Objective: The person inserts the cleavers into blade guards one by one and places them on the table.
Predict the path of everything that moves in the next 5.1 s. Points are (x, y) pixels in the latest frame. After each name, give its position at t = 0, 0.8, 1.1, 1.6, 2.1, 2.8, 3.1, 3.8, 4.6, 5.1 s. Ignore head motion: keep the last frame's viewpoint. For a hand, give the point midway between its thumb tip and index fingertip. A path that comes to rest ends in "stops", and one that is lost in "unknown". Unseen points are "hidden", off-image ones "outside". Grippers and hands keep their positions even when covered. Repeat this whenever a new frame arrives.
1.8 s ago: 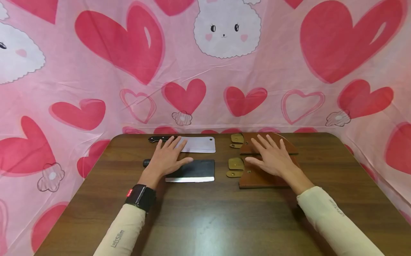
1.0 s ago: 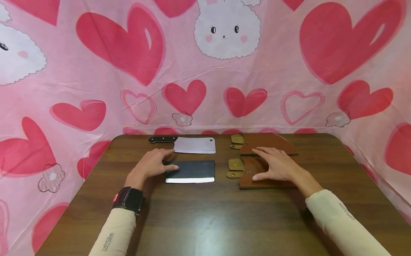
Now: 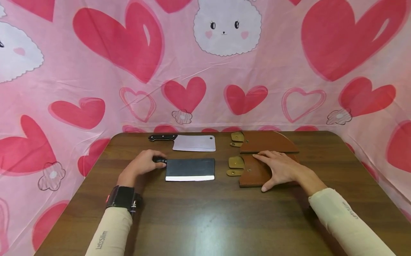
dark-bladed cleaver: (185, 169) (185, 169) (185, 166) (191, 161) (194, 159) (197, 158) stops
rectangular brown leather blade guard: (262, 171) (260, 168) (259, 165) (257, 162) (255, 161) (253, 159) (251, 159) (249, 158) (246, 159) (242, 159)
left hand: (165, 162) (163, 163) (163, 159) (169, 155) (172, 153) (175, 151) (175, 150) (177, 149) (179, 149) (181, 149)
right hand: (258, 173) (258, 169) (256, 166) (254, 164) (252, 163) (246, 161) (244, 161) (242, 160) (238, 160) (235, 161)

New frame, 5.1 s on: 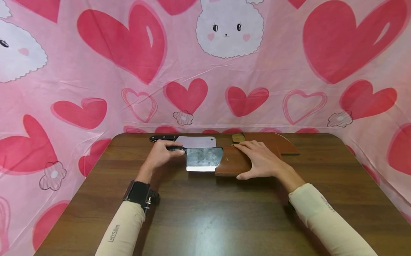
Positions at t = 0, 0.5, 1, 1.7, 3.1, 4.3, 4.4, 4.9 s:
rectangular brown leather blade guard: (243, 161) (242, 161) (240, 161) (237, 161) (232, 162) (228, 162) stops
left hand: (182, 150) (186, 150) (188, 150) (189, 149) (196, 149) (200, 150) stops
right hand: (236, 162) (233, 162) (232, 162) (229, 162) (223, 163) (219, 164) stops

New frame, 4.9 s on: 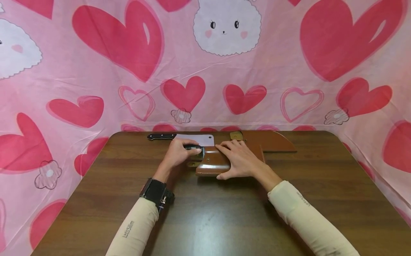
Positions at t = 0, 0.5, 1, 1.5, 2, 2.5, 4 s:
dark-bladed cleaver: (201, 150) (200, 152) (200, 156) (200, 157) (200, 157) (200, 157) (194, 158)
rectangular brown leather blade guard: (225, 161) (225, 164) (224, 167) (224, 169) (224, 169) (224, 169) (228, 170)
left hand: (200, 148) (200, 151) (200, 156) (200, 157) (199, 157) (200, 157) (180, 141)
right hand: (216, 162) (217, 165) (215, 168) (215, 170) (215, 171) (214, 170) (244, 148)

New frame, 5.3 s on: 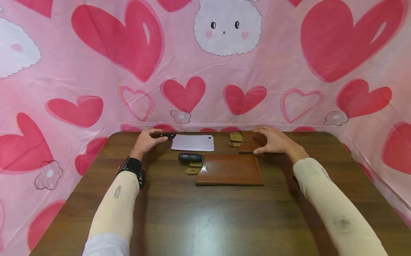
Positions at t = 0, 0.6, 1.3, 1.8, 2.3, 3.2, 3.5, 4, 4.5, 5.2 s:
silver cleaver with riveted black handle: (187, 142) (188, 141) (188, 141) (189, 141) (188, 141) (190, 140) (193, 138) (195, 139) stops

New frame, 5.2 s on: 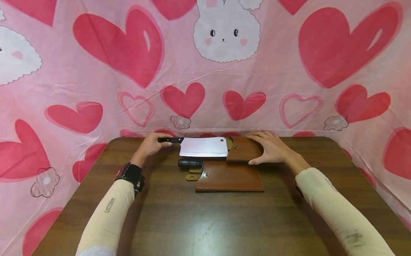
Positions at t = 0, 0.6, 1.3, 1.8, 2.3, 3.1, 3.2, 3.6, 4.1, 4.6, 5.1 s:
curved brown leather blade guard: (252, 150) (249, 151) (247, 152) (245, 153) (242, 153) (240, 153) (239, 153) (236, 153) (235, 154) (233, 154) (229, 153)
left hand: (171, 142) (173, 142) (175, 143) (177, 143) (178, 144) (181, 144) (181, 144) (182, 145) (184, 145) (186, 145) (188, 144)
right hand: (249, 150) (246, 152) (243, 153) (242, 153) (240, 154) (237, 154) (236, 155) (233, 155) (232, 156) (230, 156) (226, 155)

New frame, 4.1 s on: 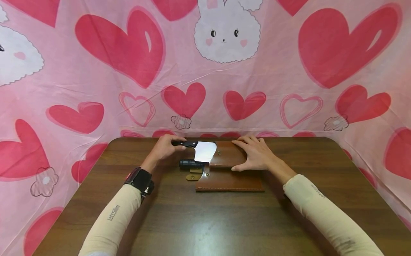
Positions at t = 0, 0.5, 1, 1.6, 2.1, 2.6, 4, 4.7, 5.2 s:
silver cleaver with riveted black handle: (203, 150) (203, 149) (203, 148) (202, 145) stops
curved brown leather blade guard: (235, 154) (233, 154) (230, 153) (228, 153) (228, 152) (229, 152) (224, 148) stops
left hand: (185, 145) (187, 145) (189, 144) (192, 145) (193, 145) (194, 144) stops
right hand: (232, 156) (230, 155) (226, 155) (224, 155) (224, 154) (225, 153) (222, 147) stops

